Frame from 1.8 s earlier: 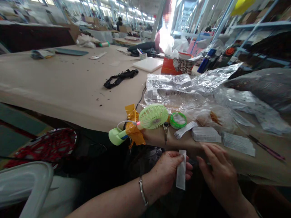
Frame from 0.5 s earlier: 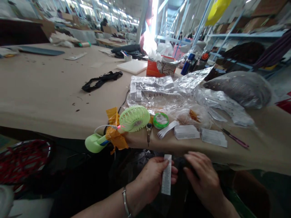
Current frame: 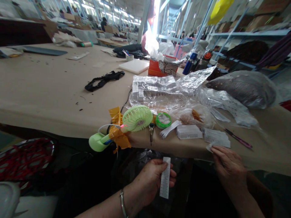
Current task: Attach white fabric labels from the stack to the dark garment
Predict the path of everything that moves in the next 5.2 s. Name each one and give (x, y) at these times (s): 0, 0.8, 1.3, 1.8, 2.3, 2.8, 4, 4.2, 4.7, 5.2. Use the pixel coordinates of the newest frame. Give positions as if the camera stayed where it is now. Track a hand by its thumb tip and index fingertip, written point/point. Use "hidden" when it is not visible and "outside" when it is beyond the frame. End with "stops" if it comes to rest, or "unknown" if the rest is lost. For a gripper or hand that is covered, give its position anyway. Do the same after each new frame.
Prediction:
white fabric label bunch: (165, 177) (160, 178) (161, 181) (158, 186) (159, 193) (157, 185) (151, 165) (150, 158) (152, 152) (152, 150)
left hand: (168, 164)/(170, 166) (165, 164)/(165, 166) (166, 164)/(170, 169) (167, 174)/(169, 180) (170, 190)/(170, 195) (168, 181)/(168, 186) (157, 168)/(156, 177) (153, 164)/(155, 166) (149, 151)/(152, 158) (149, 148)/(151, 156)
right hand: (214, 155)/(211, 150) (166, 187)/(159, 188) (172, 174)/(171, 165) (166, 166)/(167, 167) (168, 195)/(161, 180) (166, 176)/(160, 160) (154, 161)/(157, 163) (152, 157)/(156, 160) (153, 151)/(154, 155) (153, 149)/(155, 151)

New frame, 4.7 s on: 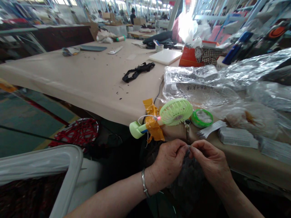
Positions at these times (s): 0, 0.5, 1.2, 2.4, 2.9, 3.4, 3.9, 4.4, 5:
white fabric label bunch: hidden hidden hidden hidden hidden (218, 144) (217, 169) (205, 175) (210, 181)
fanned stack of narrow white labels: (211, 129) (211, 129) (208, 130) (213, 135) (214, 132) stops
left hand: (186, 147)/(189, 155) (185, 144)/(187, 152) (177, 158)/(181, 158) (174, 170)/(178, 175) (177, 173)/(180, 178) (191, 180)/(195, 185) (227, 162)/(224, 165) (211, 165)/(215, 169) (217, 171)/(217, 172)
right hand: (190, 148)/(191, 152) (190, 145)/(190, 148) (211, 138)/(201, 128) (213, 126)/(206, 117) (229, 147)/(229, 141) (227, 153)/(221, 149) (232, 183)/(223, 176) (238, 157)/(234, 151) (219, 192)/(211, 193)

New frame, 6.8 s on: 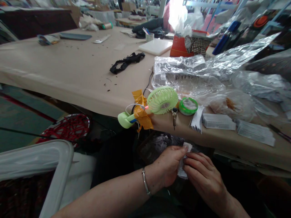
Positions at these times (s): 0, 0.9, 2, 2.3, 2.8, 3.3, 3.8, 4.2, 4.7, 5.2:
white fabric label bunch: (184, 160) (189, 180) (176, 163) (175, 147) (174, 135) (174, 134) (174, 132) (163, 136) hidden hidden
white fabric label bunch: hidden hidden hidden hidden hidden hidden hidden hidden (202, 130) (190, 154)
left hand: (193, 148)/(190, 155) (202, 174)/(200, 182) (186, 153)/(186, 161) (180, 148)/(181, 157) (171, 134)/(175, 139) (171, 131)/(173, 138) (171, 131)/(172, 138) (165, 140)/(169, 138) (179, 151)/(182, 155) (198, 144)/(200, 147)
right hand: (189, 169)/(183, 170) (201, 177)/(190, 166) (186, 151)/(184, 151) (180, 145)/(180, 149) (176, 135)/(176, 137) (176, 133)/(176, 134) (176, 133)/(175, 134) (199, 140)/(199, 138) (207, 139)/(203, 134) (208, 151)/(207, 138)

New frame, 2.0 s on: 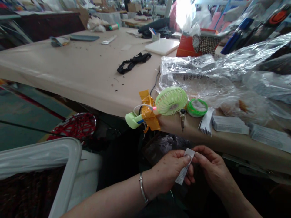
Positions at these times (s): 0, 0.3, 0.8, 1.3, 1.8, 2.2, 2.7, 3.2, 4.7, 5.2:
white fabric label bunch: (185, 166) (184, 149) (183, 137) (182, 136) (182, 134) (170, 138) hidden hidden hidden hidden
white fabric label bunch: hidden hidden hidden hidden hidden hidden (212, 133) (199, 157) (193, 165) (193, 165)
left hand: (196, 157)/(195, 164) (189, 151)/(190, 160) (179, 135)/(183, 141) (180, 133)/(181, 140) (179, 132)/(180, 140) (172, 142)/(176, 139) (187, 153)/(191, 158) (208, 147)/(209, 151) (199, 153)/(204, 160) (199, 154)/(202, 159)
right hand: (195, 154)/(192, 153) (189, 147)/(188, 151) (185, 137)/(184, 138) (185, 135)/(184, 136) (184, 135)/(183, 136) (209, 144)/(209, 141) (218, 143)/(214, 137) (218, 155)/(218, 141) (238, 159)/(247, 144) (265, 155)/(261, 152)

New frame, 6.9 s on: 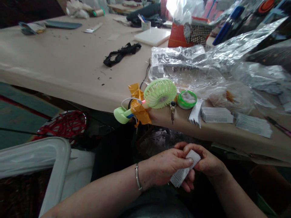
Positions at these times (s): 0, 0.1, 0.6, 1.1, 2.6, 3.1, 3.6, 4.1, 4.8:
white fabric label bunch: (185, 169) (185, 169) (178, 160) (174, 158) (172, 129) (170, 129) (162, 129) hidden hidden
white fabric label bunch: hidden hidden hidden hidden hidden hidden hidden (200, 123) (186, 151)
left hand: (199, 161)/(196, 168) (200, 161)/(196, 168) (190, 151)/(189, 159) (187, 148)/(186, 156) (168, 127)/(171, 133) (169, 124)/(170, 132) (164, 132)/(167, 130) (177, 142)/(180, 146) (193, 141)/(195, 143)
right hand: (197, 169)/(186, 156) (195, 168)/(187, 156) (188, 151)/(184, 139) (183, 151)/(178, 140) (174, 127)/(175, 129) (175, 125)/(174, 127) (196, 137)/(195, 133) (206, 133)/(201, 128) (211, 132)/(212, 121)

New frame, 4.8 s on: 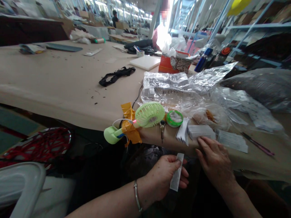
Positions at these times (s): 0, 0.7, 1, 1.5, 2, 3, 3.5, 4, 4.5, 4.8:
white fabric label bunch: (177, 172) (178, 173) (179, 174) (175, 179) (176, 178) (174, 182) (176, 192) (170, 183) (168, 182) (166, 182)
left hand: (183, 160)/(186, 162) (185, 163)/(185, 166) (185, 164)/(185, 167) (181, 164)/(184, 171) (182, 164)/(186, 171) (182, 167)/(185, 175) (187, 180)/(186, 191) (183, 173)/(182, 180) (179, 170)/(179, 177) (175, 168)/(176, 176)
right hand: (199, 150)/(199, 139) (184, 183)/(177, 184) (187, 185)/(180, 181) (224, 157)/(222, 149) (205, 178)/(203, 176) (187, 175)/(185, 161) (184, 185)/(177, 175) (177, 176)/(174, 161) (176, 175)/(172, 160) (175, 172)/(173, 156)

